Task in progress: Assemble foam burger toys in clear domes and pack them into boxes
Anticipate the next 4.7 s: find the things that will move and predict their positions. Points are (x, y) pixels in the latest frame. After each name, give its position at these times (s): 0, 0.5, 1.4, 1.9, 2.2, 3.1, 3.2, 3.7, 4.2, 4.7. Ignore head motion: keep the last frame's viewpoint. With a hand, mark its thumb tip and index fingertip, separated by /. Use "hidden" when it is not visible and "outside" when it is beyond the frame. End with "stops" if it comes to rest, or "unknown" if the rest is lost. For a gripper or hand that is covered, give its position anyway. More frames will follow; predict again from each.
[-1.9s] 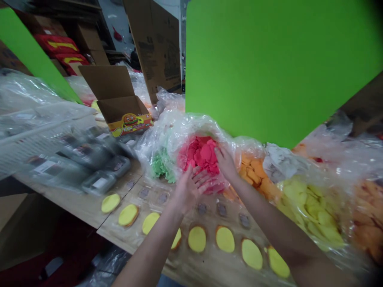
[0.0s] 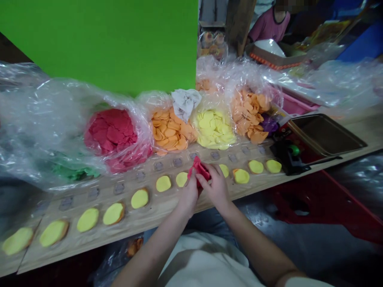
stack of red foam slices: (199, 170) (211, 173) (235, 173) (235, 161) (235, 166) (249, 185) (253, 189) (259, 188) (247, 175) (238, 173)
red foam slice: hidden (233, 169) (278, 162) stops
left hand: (195, 169)/(202, 168) (204, 169)/(215, 168) (232, 170)/(235, 169) (227, 162)/(233, 156) (235, 164)/(229, 159) (253, 186)/(250, 172) (257, 190)/(254, 171) (260, 193)/(253, 169) (249, 174)/(248, 172) (231, 171)/(225, 163)
right hand: (204, 172)/(202, 165) (241, 165)/(236, 166) (279, 178)/(279, 167) (238, 167)/(234, 160) (245, 164)/(238, 166) (263, 161)/(261, 154) (271, 160)/(267, 153) (269, 172)/(263, 160) (267, 178)/(259, 166) (242, 170)/(242, 169)

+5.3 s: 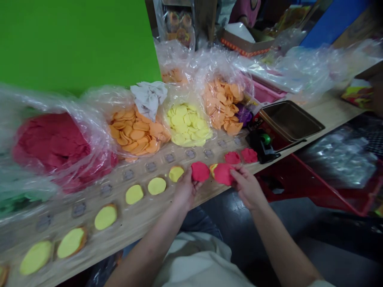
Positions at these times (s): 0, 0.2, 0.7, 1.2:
stack of red foam slices: (200, 172) (194, 171) (211, 189) hidden
red foam slice: (224, 174) (239, 166) (217, 168) (216, 168)
left hand: (191, 167)/(196, 168) (185, 164)/(193, 166) (220, 194)/(218, 174) (214, 192)/(214, 169)
right hand: (233, 170)/(231, 167) (240, 164)/(239, 160) (221, 168)/(216, 161) (230, 178)/(224, 165)

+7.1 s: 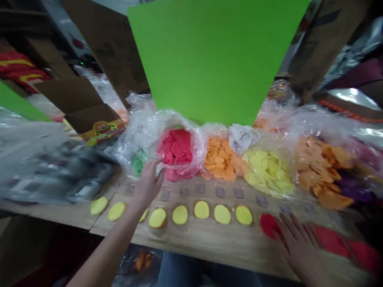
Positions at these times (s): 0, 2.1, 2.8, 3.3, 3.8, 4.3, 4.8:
left hand: (165, 167)/(164, 159) (191, 148)/(188, 139) (172, 127)/(172, 129) (184, 137)/(181, 134) (177, 128)/(175, 124) (169, 134)/(171, 127) (175, 158)/(182, 151)
right hand: (279, 233)/(276, 218) (238, 217)/(228, 210) (206, 176)/(198, 174) (179, 142)/(183, 139) (186, 155)/(181, 149) (187, 159)/(180, 156) (188, 163)/(182, 161)

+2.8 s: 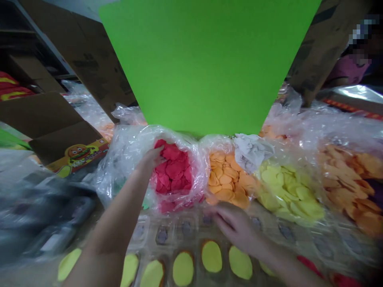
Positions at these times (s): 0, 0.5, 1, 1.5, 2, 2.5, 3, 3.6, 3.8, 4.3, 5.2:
stack of red foam slices: hidden hidden hidden hidden (171, 181) (169, 185) (169, 218) outside outside outside outside
left hand: (166, 144)/(166, 146) (181, 156)/(177, 152) (172, 146)/(169, 141) (161, 156)/(163, 147) (171, 185)/(179, 176) (167, 188)/(178, 178) (164, 220)/(171, 214) outside outside outside outside
right hand: (215, 218)/(203, 215) (175, 163)/(180, 157) (185, 181)/(178, 173) (186, 187)/(177, 183) (189, 192)/(180, 190) (192, 192)/(184, 191) (214, 210)/(196, 226) outside outside outside (291, 272)/(282, 253)

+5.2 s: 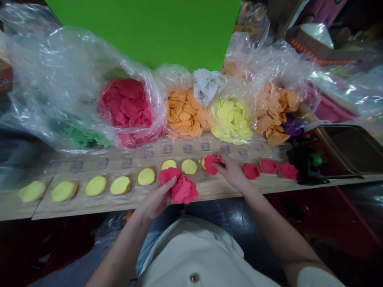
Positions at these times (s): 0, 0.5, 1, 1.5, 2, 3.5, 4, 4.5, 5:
stack of red foam slices: (180, 187) (200, 185) (194, 191) (178, 198) (173, 196) (162, 193) (163, 195) (150, 202) (137, 209)
red foam slice: hidden hidden hidden (215, 159) (191, 166) hidden (192, 165) stops
red foam slice: hidden hidden hidden hidden hidden hidden hidden (182, 175) (166, 170)
left hand: (176, 179)/(182, 177) (206, 181)/(206, 179) (202, 191)/(202, 188) (182, 199)/(189, 187) (178, 201)/(182, 177) (158, 190)/(167, 184) (164, 191)/(168, 193) (146, 197)/(152, 194) (139, 194)/(149, 190)
right hand: (215, 163)/(214, 156) (222, 165)/(218, 156) (200, 174)/(196, 163) (221, 154)/(224, 153) (191, 165)/(190, 159) (174, 166)/(175, 163) (169, 188)/(163, 181) (189, 164)/(182, 170) (165, 166)/(162, 163)

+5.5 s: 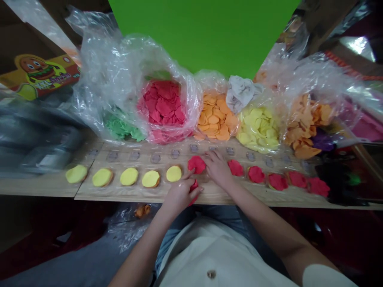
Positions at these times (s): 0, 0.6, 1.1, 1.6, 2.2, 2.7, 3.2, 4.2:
stack of red foam slices: (193, 191) (192, 192) (190, 180) (174, 198) (156, 217) (165, 216) (162, 190) (170, 187)
left hand: (201, 189)/(194, 194) (199, 189)/(197, 190) (197, 169)/(195, 170) (181, 193)/(182, 188) (163, 202)/(162, 184) (171, 203)/(171, 180) (155, 191)/(151, 174) (173, 199)/(170, 176)
right hand: (207, 163)/(200, 157) (209, 171)/(202, 159) (207, 171)/(199, 160) (183, 182)/(181, 179) (174, 189)/(168, 181) (177, 189)/(173, 181) (168, 190)/(165, 188) (176, 184)/(178, 179)

